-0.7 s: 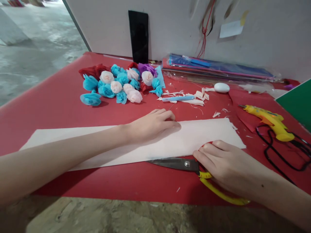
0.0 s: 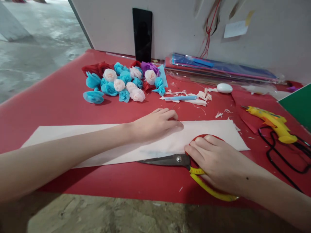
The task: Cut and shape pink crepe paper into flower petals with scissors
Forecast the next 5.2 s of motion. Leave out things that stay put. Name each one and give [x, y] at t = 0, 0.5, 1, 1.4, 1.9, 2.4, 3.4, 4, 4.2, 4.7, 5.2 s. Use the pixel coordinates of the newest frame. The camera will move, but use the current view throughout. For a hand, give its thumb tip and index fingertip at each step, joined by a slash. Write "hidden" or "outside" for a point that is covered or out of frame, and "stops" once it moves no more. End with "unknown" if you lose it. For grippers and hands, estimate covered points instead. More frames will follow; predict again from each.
scissors with red and yellow handles: [185, 161] [192, 168] [209, 170] [208, 169] [195, 163] [192, 164] [184, 163] [185, 163] [180, 162] [172, 162] [176, 167]
pale pink crepe paper strip: [143, 146] [147, 146] [157, 145] [156, 146] [152, 145] [152, 145] stops
left hand: [175, 128]/[182, 127] [175, 127]/[184, 127] [191, 127]/[196, 127] [171, 130]/[178, 131] [169, 131]/[176, 131] stops
right hand: [196, 159]/[188, 154] [207, 161]/[197, 161] [229, 172]/[213, 166] [225, 170]/[210, 163] [209, 162]/[196, 157] [201, 154]/[197, 157] [193, 154]/[188, 155] [198, 161]/[188, 157] [193, 159]/[183, 156] [184, 155]/[177, 153] [186, 164]/[181, 161]

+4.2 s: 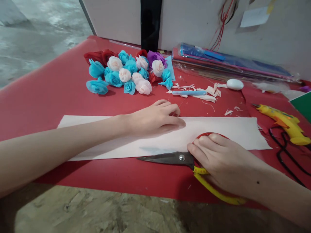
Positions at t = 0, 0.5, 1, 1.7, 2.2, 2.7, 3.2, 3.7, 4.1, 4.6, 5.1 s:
scissors with red and yellow handles: [188, 160] [180, 159] [184, 165] [173, 163] [172, 168] [169, 169] [170, 171] [169, 172] [166, 170] [204, 151] [206, 152]
pale pink crepe paper strip: [160, 139] [160, 139] [160, 140] [161, 139] [158, 141] [163, 138] [171, 135] [169, 137] [169, 135] [173, 132] [177, 136]
left hand: [177, 127]/[184, 126] [178, 126]/[184, 126] [177, 126]/[184, 126] [178, 126]/[184, 126] [177, 126]/[185, 123] [177, 123]/[184, 122] [184, 122]/[182, 122] [196, 120]/[198, 118] [229, 127]/[229, 125] [237, 132]/[245, 131] [216, 129]/[225, 122]
right hand: [202, 157]/[191, 153] [193, 152]/[185, 150] [195, 162]/[188, 158] [186, 156]/[183, 159] [185, 162]/[180, 159] [181, 164]/[177, 160] [182, 165]/[177, 163] [181, 166]/[177, 165] [178, 168]/[174, 165] [176, 169]/[175, 172] [178, 166]/[175, 167]

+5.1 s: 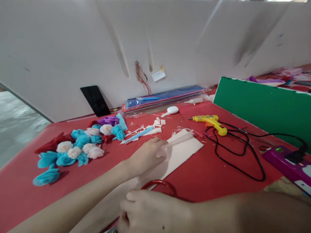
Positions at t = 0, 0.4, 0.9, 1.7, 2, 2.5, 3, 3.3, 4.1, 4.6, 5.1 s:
scissors with red and yellow handles: [158, 184] [157, 184] outside [167, 193] [169, 192] [168, 191] [166, 190] [162, 190] [159, 191] [152, 195] [151, 196]
pale pink crepe paper strip: [130, 183] [130, 185] [123, 186] [147, 173] [144, 175] [142, 174] [138, 176] [139, 174] stops
left hand: [163, 155]/[169, 145] [163, 159]/[170, 146] [145, 160]/[142, 167] [173, 147]/[171, 145] [155, 154]/[165, 151] [122, 185]/[140, 177] stops
right hand: [128, 220]/[129, 222] [129, 221]/[129, 219] [130, 224]/[131, 218] [173, 184]/[168, 181] [177, 181]/[170, 180] [175, 183]/[167, 180] [171, 187]/[161, 179] [165, 184]/[156, 178] [162, 185]/[154, 181] [155, 183]/[152, 185] [157, 189]/[148, 186]

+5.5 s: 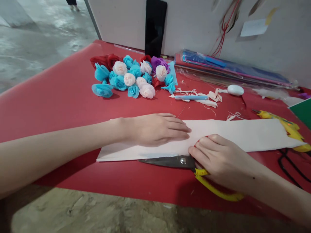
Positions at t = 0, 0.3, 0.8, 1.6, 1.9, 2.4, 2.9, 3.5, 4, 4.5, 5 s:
scissors with red and yellow handles: [189, 162] [190, 165] [178, 162] [171, 165] [169, 166] [168, 168] [168, 167] [158, 163] [159, 163] [154, 162] [152, 163]
left hand: [175, 138]/[189, 138] [174, 138]/[189, 139] [176, 141]/[188, 140] [177, 136]/[192, 128] [177, 135]/[193, 125] [167, 131]/[176, 131] [147, 136]/[153, 134] [146, 136]/[153, 133] [145, 135]/[154, 133] [146, 136]/[152, 133] [145, 134]/[153, 132]
right hand: [198, 153]/[194, 157] [203, 160]/[195, 160] [186, 156]/[183, 155] [185, 162]/[179, 162] [180, 156]/[180, 163] [181, 158]/[181, 164] [178, 168]/[177, 163] [167, 163]/[167, 160] [168, 159]/[168, 161] [164, 155]/[164, 160] [163, 161]/[162, 160]

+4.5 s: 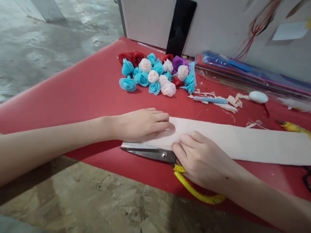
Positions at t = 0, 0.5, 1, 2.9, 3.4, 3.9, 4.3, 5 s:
scissors with red and yellow handles: [170, 157] [168, 158] [164, 156] [237, 70] [262, 80] stops
pale pink crepe paper strip: [218, 137] [217, 136] [218, 137] hidden hidden [249, 168] [239, 177] [264, 184]
right hand: [182, 152]/[181, 157] [180, 158]/[179, 157] [178, 150]/[174, 150] [214, 80]/[216, 75] unknown

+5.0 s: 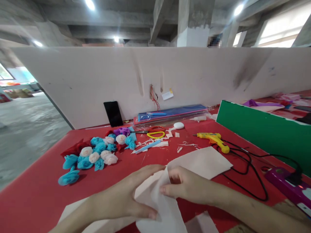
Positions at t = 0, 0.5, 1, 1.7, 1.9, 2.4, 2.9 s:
pale pink crepe paper strip: [159, 204] [134, 152] [139, 152] [138, 184] [137, 184] [144, 190] [148, 192]
left hand: [156, 215]/[162, 168] [127, 148]/[125, 132] [116, 138]/[115, 138] [119, 182]/[116, 180] [119, 184]/[117, 180] [119, 177]/[121, 177] [123, 181]/[122, 176]
right hand: [158, 195]/[167, 201] [134, 158]/[136, 134] [163, 156]/[166, 154] [164, 172]/[167, 166] [166, 169]/[171, 170] [181, 182]/[181, 180] [188, 189]/[191, 187]

